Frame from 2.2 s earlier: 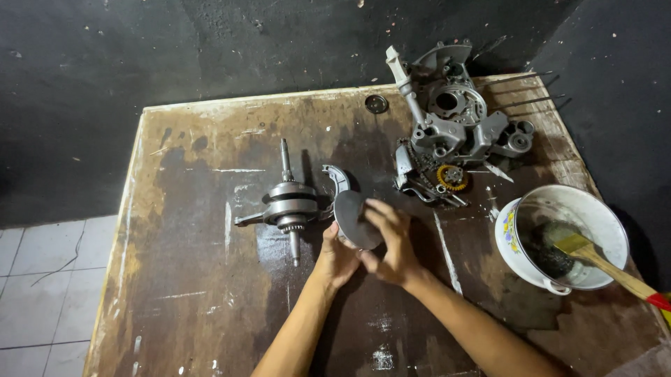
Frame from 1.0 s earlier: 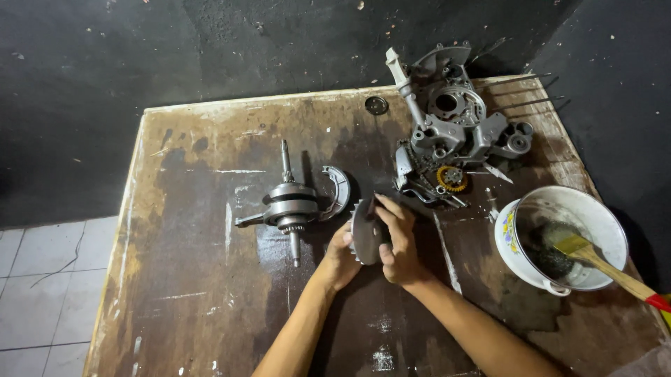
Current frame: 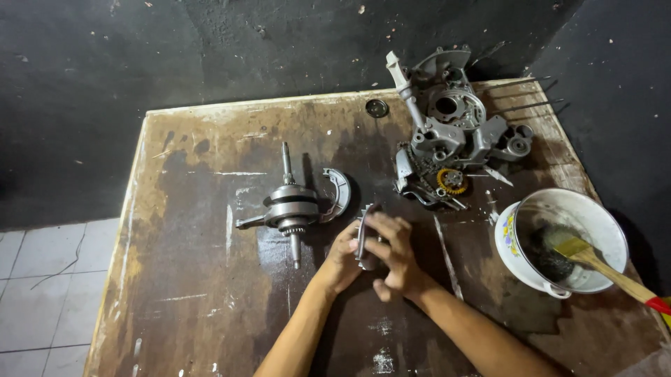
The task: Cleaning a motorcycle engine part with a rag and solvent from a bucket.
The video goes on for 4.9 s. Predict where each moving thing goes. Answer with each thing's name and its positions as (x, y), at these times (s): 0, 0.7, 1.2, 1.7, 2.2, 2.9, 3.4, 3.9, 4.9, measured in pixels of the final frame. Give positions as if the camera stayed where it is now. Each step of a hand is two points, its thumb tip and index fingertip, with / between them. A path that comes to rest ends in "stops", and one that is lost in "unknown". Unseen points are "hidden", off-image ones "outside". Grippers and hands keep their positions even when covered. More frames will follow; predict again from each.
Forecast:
round grey metal pulley disc: (367, 237) (352, 223) stops
small dark abrasive rag: (363, 239) (361, 240) (369, 227) (364, 248) (361, 255) (355, 252) (354, 253) (364, 235) (357, 230)
left hand: (355, 242)/(376, 224) (327, 231)/(354, 216) (321, 229)/(349, 221) (313, 229)/(349, 214) (310, 228)/(345, 212) (312, 227)/(348, 215) (316, 229)/(351, 216) stops
right hand: (372, 279)/(365, 239) (362, 273)/(360, 240) (364, 255)/(370, 225) (356, 270)/(363, 244) (361, 282)/(362, 250) (355, 269)/(357, 245) (361, 284)/(355, 247) (365, 257)/(364, 228) (355, 286)/(353, 228)

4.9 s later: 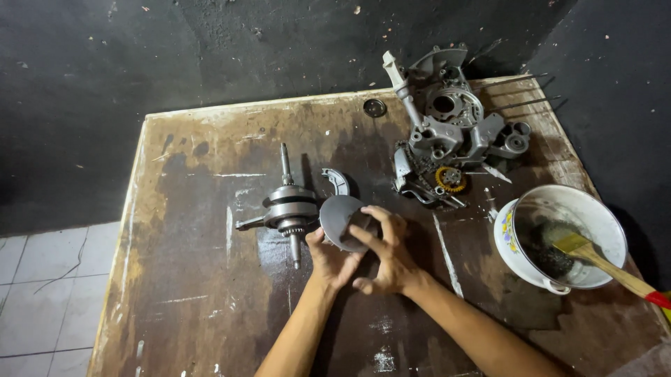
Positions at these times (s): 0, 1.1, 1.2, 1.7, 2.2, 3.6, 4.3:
round grey metal pulley disc: (347, 223) (360, 227) (363, 231) (366, 232) (367, 238) (369, 236) (361, 228)
small dark abrasive rag: (356, 228) (367, 220) (367, 219) (373, 219) (363, 231) (372, 222) (359, 244)
left hand: (318, 229)/(348, 211) (339, 233)/(361, 218) (345, 237)/(364, 219) (348, 238)/(369, 220) (355, 244)/(372, 221) (356, 245)/(372, 217) (343, 237)/(367, 219)
right hand: (355, 284)/(352, 226) (350, 260)/(368, 211) (353, 262)/(368, 215) (376, 248)/(371, 213) (379, 265)/(367, 228) (374, 252)/(373, 218) (368, 272)/(362, 236)

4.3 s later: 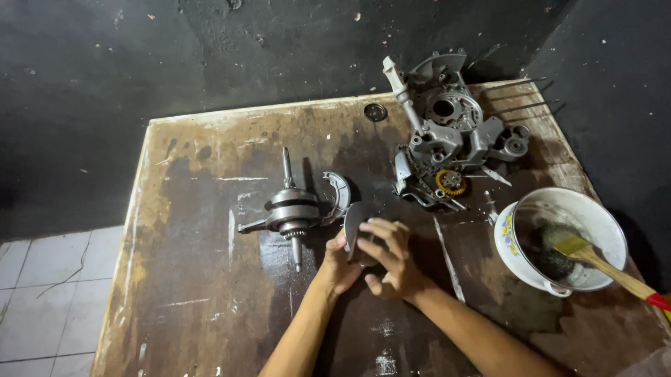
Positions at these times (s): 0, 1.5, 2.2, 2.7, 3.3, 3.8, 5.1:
round grey metal pulley disc: (360, 230) (349, 226) (348, 225) stops
left hand: (342, 240)/(365, 222) (318, 231)/(350, 220) (316, 228)/(354, 220) (315, 227)/(352, 215) stops
right hand: (367, 274)/(361, 239) (358, 279)/(354, 243) (360, 280)/(354, 252) (371, 250)/(369, 235) (370, 251)/(369, 236) (367, 256)/(369, 244) (371, 249)/(373, 233)

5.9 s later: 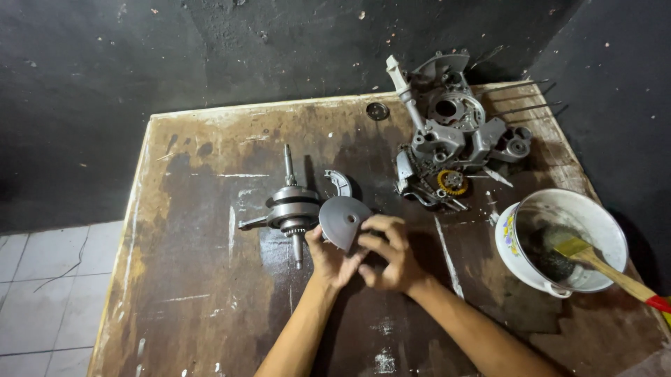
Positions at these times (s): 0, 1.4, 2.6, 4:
round grey metal pulley disc: (346, 223) (368, 239) (371, 242) (367, 232)
small dark abrasive rag: (358, 242) (362, 236) (368, 228) (371, 225)
left hand: (316, 227)/(354, 215) (359, 249)/(373, 225) (359, 251)/(376, 227) (352, 239)/(371, 225)
right hand: (359, 267)/(362, 239) (385, 283)/(368, 238) (380, 267)/(374, 226) (372, 259)/(371, 225)

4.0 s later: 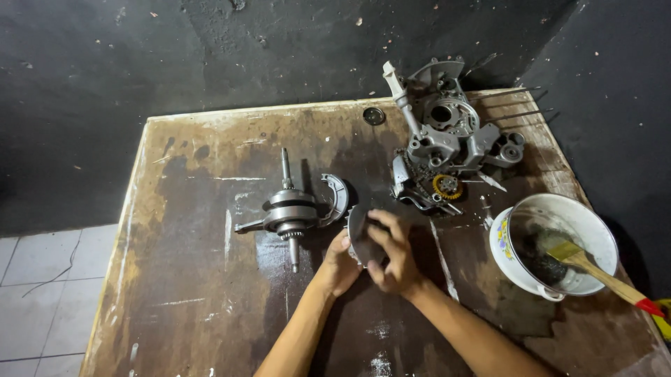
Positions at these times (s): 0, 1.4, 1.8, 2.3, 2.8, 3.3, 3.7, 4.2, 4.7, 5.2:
round grey metal pulley disc: (364, 235) (344, 227) (341, 227) (340, 226) (341, 227) (339, 225) (341, 226) (342, 227) stops
small dark abrasive rag: (368, 227) (362, 241) (356, 255) (360, 239) (348, 261) (356, 242) (349, 260) (353, 255) (366, 227) (361, 243)
left hand: (348, 241)/(368, 228) (314, 232)/(352, 217) (310, 231)/(344, 216) (311, 232)/(346, 216) (310, 231)/(343, 216) (307, 232)/(341, 215) (311, 232)/(347, 217) (315, 232)/(350, 219) (321, 231)/(348, 219) (324, 233)/(349, 222)
right hand: (369, 261)/(367, 227) (357, 260)/(366, 234) (357, 270)/(361, 249) (358, 255)/(365, 233) (355, 282)/(356, 254) (356, 263)/(362, 236) (354, 280)/(358, 254) (356, 275)/(360, 249) (359, 259)/(371, 223) (357, 261)/(365, 235)

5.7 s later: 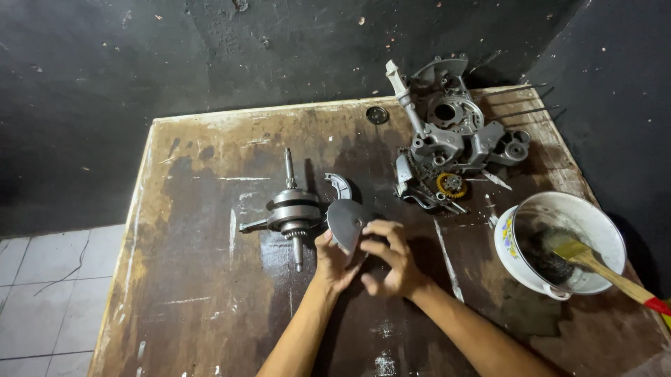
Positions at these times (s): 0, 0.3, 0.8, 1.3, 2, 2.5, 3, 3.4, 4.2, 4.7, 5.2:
round grey metal pulley disc: (350, 226) (349, 226) (348, 226) (345, 225) (344, 225) (345, 227) (345, 228) (344, 228) (343, 228) (355, 234) (367, 242)
small dark abrasive rag: (358, 250) (361, 247) (364, 246) (365, 247) (365, 248) (359, 248) (365, 249) (361, 260) (361, 258) (373, 237) (361, 238)
left hand: (328, 232)/(354, 222) (326, 232)/(350, 218) (318, 227)/(353, 216) (315, 229)/(354, 213) (311, 225)/(348, 215) (315, 225)/(352, 215) (314, 227)/(349, 214) (311, 229)/(353, 216) (311, 227)/(350, 214) (319, 230)/(361, 221) (338, 239)/(375, 237)
right hand: (362, 277)/(365, 245) (363, 267)/(365, 242) (363, 266)/(365, 240) (371, 259)/(367, 241) (370, 256)/(367, 242) (365, 266)/(361, 242) (371, 263)/(365, 242) (363, 275)/(361, 256) (365, 275)/(360, 250) (371, 248)/(372, 220) (373, 263)/(367, 235)

